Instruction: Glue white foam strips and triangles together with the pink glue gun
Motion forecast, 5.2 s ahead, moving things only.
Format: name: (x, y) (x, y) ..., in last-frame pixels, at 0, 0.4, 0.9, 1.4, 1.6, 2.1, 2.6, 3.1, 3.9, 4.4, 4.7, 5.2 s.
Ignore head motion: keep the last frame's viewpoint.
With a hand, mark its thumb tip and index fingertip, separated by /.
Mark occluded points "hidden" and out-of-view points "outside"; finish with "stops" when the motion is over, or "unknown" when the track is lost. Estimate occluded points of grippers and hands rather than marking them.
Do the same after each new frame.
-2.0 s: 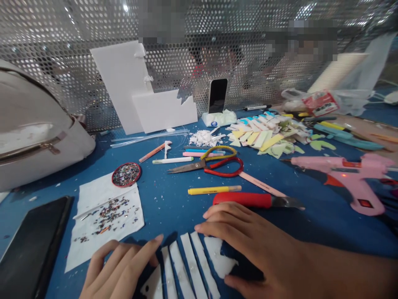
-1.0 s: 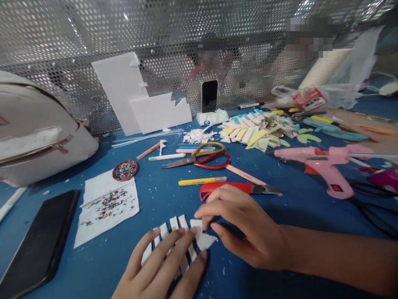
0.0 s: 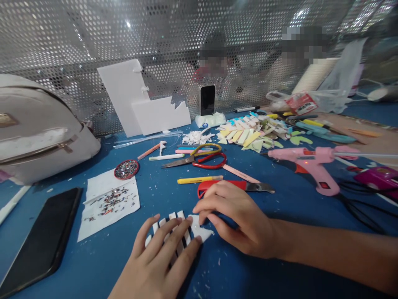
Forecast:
red utility knife: (236, 185) (236, 185) (236, 185) (236, 185) (236, 185) (236, 185) (231, 186) (264, 155) (259, 181) (257, 180) (258, 180) (253, 179)
left hand: (188, 268)/(199, 237) (189, 264)/(199, 238) outside/(199, 237) outside/(200, 238) outside/(200, 238) (193, 278)/(199, 238) (193, 274)/(200, 238) (193, 276)/(199, 238) (191, 272)/(200, 238) (195, 283)/(200, 238) (193, 280)/(200, 240) (190, 267)/(201, 238)
right hand: (210, 212)/(195, 214) (210, 214)/(195, 216) (209, 215)/(194, 217) (209, 221)/(193, 222) (208, 222)/(193, 223) (213, 213)/(197, 219) (238, 191)/(234, 186) (228, 167)/(231, 168) (227, 192)/(226, 191) (227, 191)/(226, 190) (227, 192)/(224, 190) (221, 190)/(220, 190)

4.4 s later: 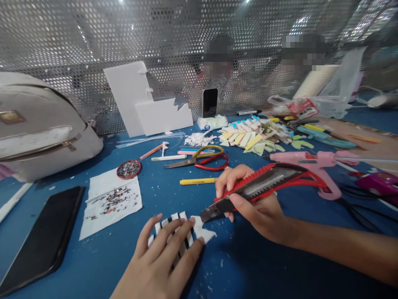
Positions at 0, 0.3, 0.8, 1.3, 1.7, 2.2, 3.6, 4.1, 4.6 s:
red utility knife: (261, 183) (262, 183) (257, 182) (279, 159) (235, 200) (248, 198) stops
left hand: (198, 285)/(203, 240) (196, 282)/(203, 241) (193, 268)/(204, 240) outside/(205, 238) (159, 266)/(158, 223) (163, 271)/(157, 211) (163, 254)/(160, 200) stops
right hand: (231, 193)/(231, 192) (231, 193)/(228, 191) (226, 192)/(225, 192) (252, 166)/(244, 179) (232, 207)/(215, 193) (204, 266)/(187, 204) (180, 267)/(165, 214) (181, 269)/(164, 216) (190, 267)/(167, 210)

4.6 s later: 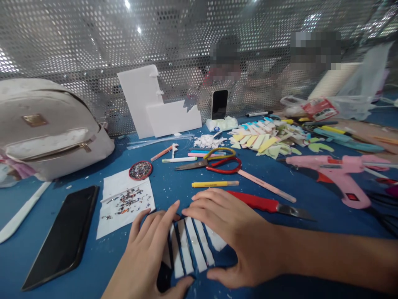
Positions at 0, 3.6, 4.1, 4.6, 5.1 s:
right hand: (209, 274)/(183, 214) (226, 245)/(201, 214) (227, 243)/(201, 214) (243, 266)/(227, 260) (241, 255)/(226, 254)

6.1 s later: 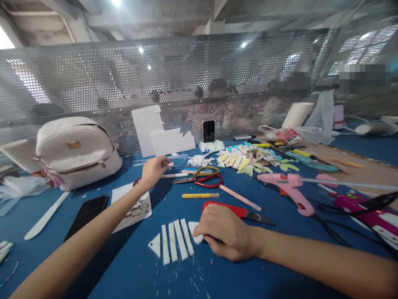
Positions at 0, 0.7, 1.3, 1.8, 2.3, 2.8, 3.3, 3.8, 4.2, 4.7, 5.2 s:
thin clear plastic strip: (174, 157) (174, 158) (165, 156) (166, 156) (166, 157) (167, 156) (168, 158) (158, 160) (166, 157) (157, 160) (157, 160)
left hand: (171, 164)/(168, 162) (170, 156)/(169, 155) (166, 151)/(165, 150) (160, 157)/(159, 156) (157, 156)/(155, 155) (164, 151)/(163, 149) (162, 146)/(164, 146) (145, 136)/(146, 134) (174, 168)/(173, 167) (181, 194)/(180, 191) (174, 178)/(172, 175)
right hand: (207, 233)/(197, 238) (194, 185)/(189, 186) (164, 156)/(164, 154) (175, 147)/(174, 146) (179, 138)/(178, 135) (174, 143)/(172, 138) (165, 157)/(162, 149) (171, 159)/(169, 152) (174, 155)/(173, 149) (173, 151)/(172, 143) (182, 176)/(182, 174)

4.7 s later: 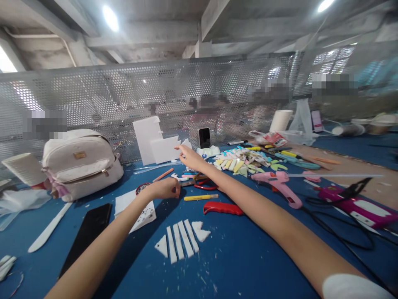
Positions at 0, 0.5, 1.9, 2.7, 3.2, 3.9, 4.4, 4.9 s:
thin clear plastic strip: (158, 166) (158, 166) (172, 160) (167, 162) stops
left hand: (182, 197)/(181, 194) (175, 182)/(173, 180) (166, 164)/(167, 166) (158, 154)/(159, 156) (159, 155)/(159, 156) (160, 155)/(161, 156) (162, 156)/(163, 157) (158, 156)/(159, 157)
right hand: (173, 157)/(172, 150) (183, 180)/(182, 178) (181, 152)/(181, 148) (176, 157)/(175, 154) (172, 158)/(171, 156) (169, 165)/(169, 163) stops

